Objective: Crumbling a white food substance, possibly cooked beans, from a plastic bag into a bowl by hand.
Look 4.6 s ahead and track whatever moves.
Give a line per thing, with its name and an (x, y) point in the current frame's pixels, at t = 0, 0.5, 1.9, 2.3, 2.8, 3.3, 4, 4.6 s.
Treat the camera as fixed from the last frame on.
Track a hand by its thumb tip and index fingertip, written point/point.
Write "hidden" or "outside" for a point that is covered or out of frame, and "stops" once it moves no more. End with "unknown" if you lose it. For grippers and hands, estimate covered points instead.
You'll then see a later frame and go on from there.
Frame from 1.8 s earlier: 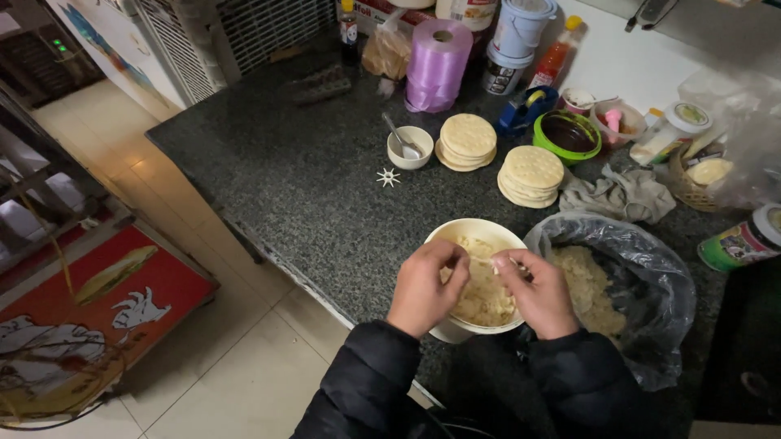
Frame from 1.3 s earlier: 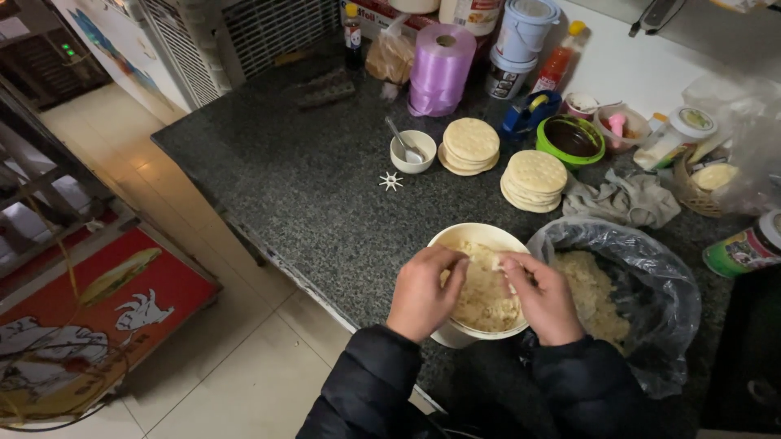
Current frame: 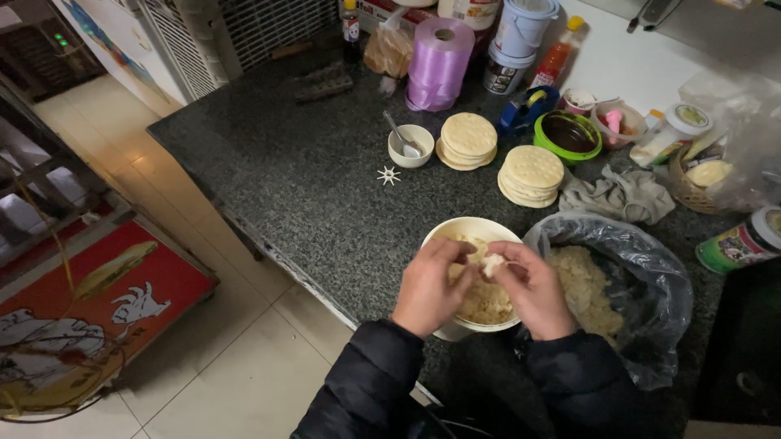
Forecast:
left hand: (474, 271)/(474, 255) (465, 252)/(464, 253) (481, 264)/(479, 260) (469, 252)/(471, 252) (475, 256)/(473, 258) (467, 256)/(466, 249) (477, 258)/(473, 260) (473, 262)/(473, 252)
right hand: (494, 266)/(491, 244) (505, 259)/(499, 249) (490, 262)/(491, 249) (485, 261)/(484, 248) (486, 263)/(483, 260) (499, 256)/(489, 243) (483, 263)/(482, 258) (503, 259)/(493, 248)

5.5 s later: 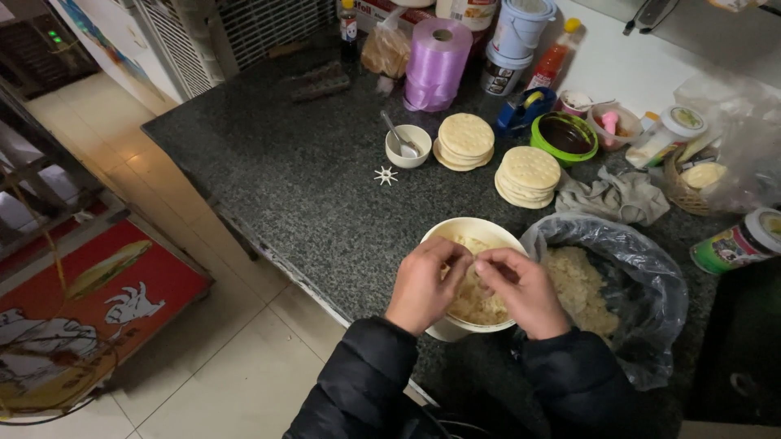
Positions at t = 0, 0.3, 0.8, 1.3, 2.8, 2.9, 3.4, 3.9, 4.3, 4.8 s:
small lump of white food: (477, 267) (494, 265) (495, 272) (485, 261) (481, 259) (489, 255) (476, 258) (485, 255) (481, 263) (479, 261)
right hand: (477, 267)/(476, 259) (494, 259)/(490, 261) (496, 257)/(485, 253) (483, 264)/(482, 246) (482, 260)/(483, 255) (490, 258)/(490, 255) (478, 264)/(480, 258) (490, 255)/(488, 256) (486, 263)/(484, 261) (482, 265)/(481, 263)

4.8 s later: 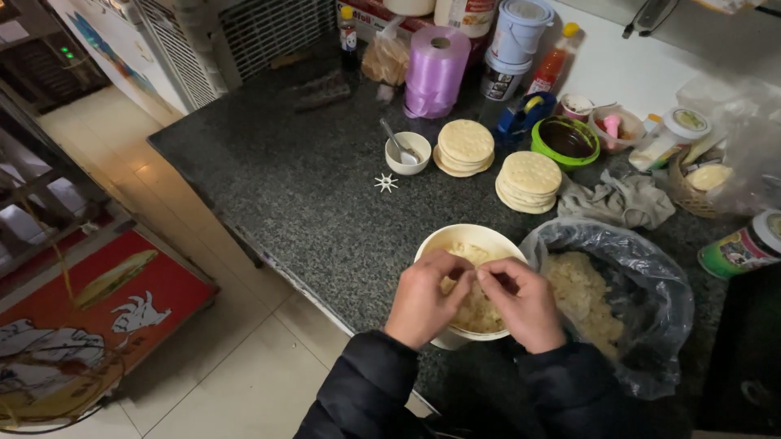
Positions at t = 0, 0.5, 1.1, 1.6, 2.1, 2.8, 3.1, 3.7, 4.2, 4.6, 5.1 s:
cream bowl of crumbled food: (471, 282) (471, 282) (476, 281) (508, 266) (480, 271) (487, 283) (495, 284) (484, 283) stops
small lump of white food: (475, 271) (502, 262) hidden hidden hidden hidden hidden hidden hidden hidden hidden
larger clump of white food: hidden hidden hidden hidden hidden (606, 275) (607, 262) (494, 251) (501, 255) (506, 254) (512, 253)
left hand: (474, 274)/(473, 271) (449, 257)/(451, 259) (484, 308)/(486, 300) (514, 325)/(503, 289) (487, 325)/(480, 307) (495, 332)/(486, 316) (498, 323)/(494, 301) (463, 251)/(463, 244) (470, 253)/(468, 241) (475, 253)/(473, 252) (466, 251)/(467, 251)
right hand: (478, 274)/(477, 272) (507, 265)/(503, 264) (495, 272)/(493, 264) (630, 275)/(621, 266) (565, 297)/(549, 268) (609, 275)/(604, 261) (624, 253)/(612, 242) (485, 256)/(483, 235) (489, 256)/(485, 248) (491, 255)/(490, 243) (499, 257)/(500, 238)

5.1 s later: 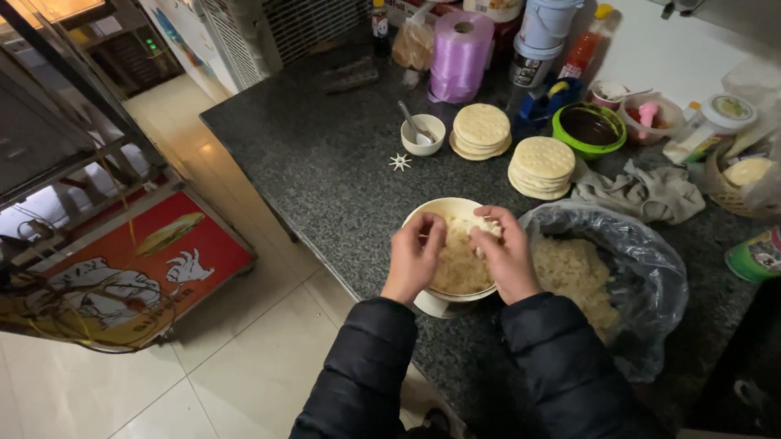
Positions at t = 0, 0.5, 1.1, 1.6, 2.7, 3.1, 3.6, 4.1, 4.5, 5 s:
larger clump of white food: (487, 228) (476, 230) (470, 230) (476, 233) (478, 232) stops
left hand: (442, 222)/(445, 223) (442, 224)/(442, 215) (460, 235)/(456, 218) (451, 229)/(448, 220) (455, 231)/(449, 226) (439, 221)/(442, 225) (437, 223)/(442, 225) (448, 225)/(450, 225) stops
right hand: (474, 230)/(477, 213) (469, 236)/(474, 214) (464, 241)/(463, 208) (469, 226)/(463, 226) (470, 226)/(469, 218) (476, 226)/(476, 219) (467, 227)/(465, 223) (474, 229)/(470, 219) (469, 229)/(468, 223) (473, 220)/(466, 231)

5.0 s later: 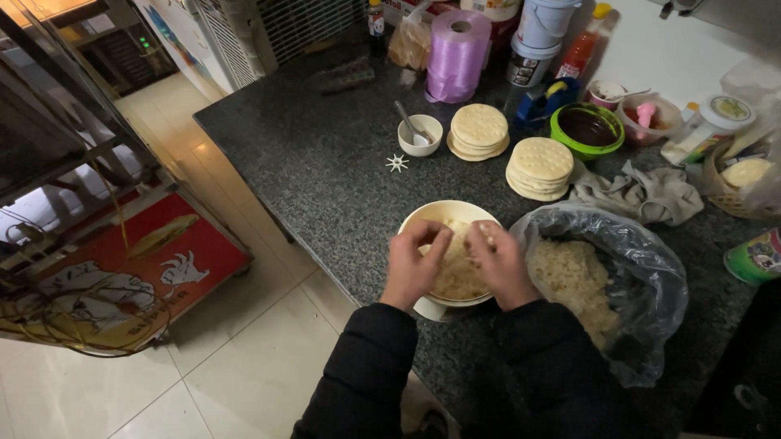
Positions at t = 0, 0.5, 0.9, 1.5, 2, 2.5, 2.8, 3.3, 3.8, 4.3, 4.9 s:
larger clump of white food: (481, 240) (466, 232) (476, 239) (460, 233) (474, 235) (477, 236) (476, 238) (471, 235) (477, 237) (471, 236) (471, 229)
left hand: (450, 231)/(450, 228) (460, 241)/(455, 224) (435, 223)/(440, 223) (457, 248)/(456, 224) (452, 233)/(452, 232) (451, 231)/(451, 226) (452, 241)/(447, 221) (445, 233)/(449, 223) (457, 236)/(454, 231) stops
right hand: (471, 224)/(464, 234) (473, 242)/(461, 209) (471, 229)/(467, 228) (458, 243)/(453, 213) (457, 236)/(457, 224) (459, 237)/(458, 232) (483, 220)/(466, 209) (457, 241)/(457, 220) (462, 229)/(458, 232) (468, 246)/(457, 214) (468, 229)/(468, 220)

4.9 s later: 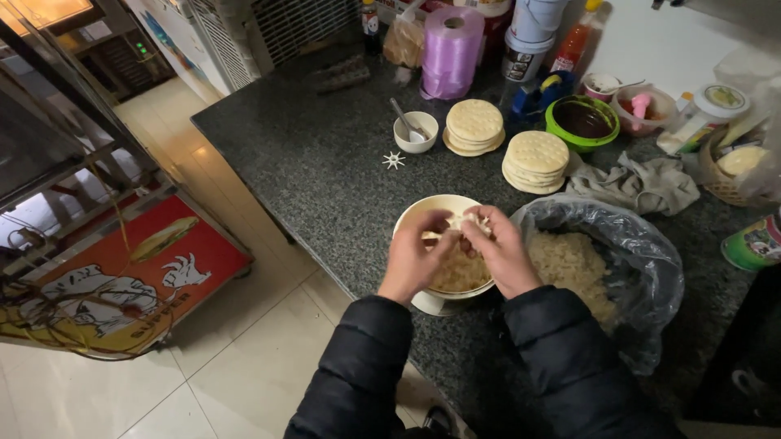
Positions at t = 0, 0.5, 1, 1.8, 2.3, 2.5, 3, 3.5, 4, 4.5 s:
larger clump of white food: (467, 223) (463, 228) (473, 232) (478, 233) (484, 233) (463, 233) (471, 229) stops
left hand: (457, 232)/(449, 215) (443, 234)/(440, 221) (448, 227)/(444, 227) (446, 233)/(440, 220) (438, 229)/(436, 228) (448, 237)/(442, 217) (436, 225)/(439, 217) (447, 229)/(447, 221) (440, 226)/(440, 227) (449, 234)/(447, 229)
right hand: (464, 223)/(464, 214) (465, 225)/(458, 213) (450, 230)/(452, 223) (466, 228)/(466, 226) (467, 229)/(465, 229) (460, 210)/(458, 209) (457, 231)/(448, 214) (456, 226)/(454, 226) stops

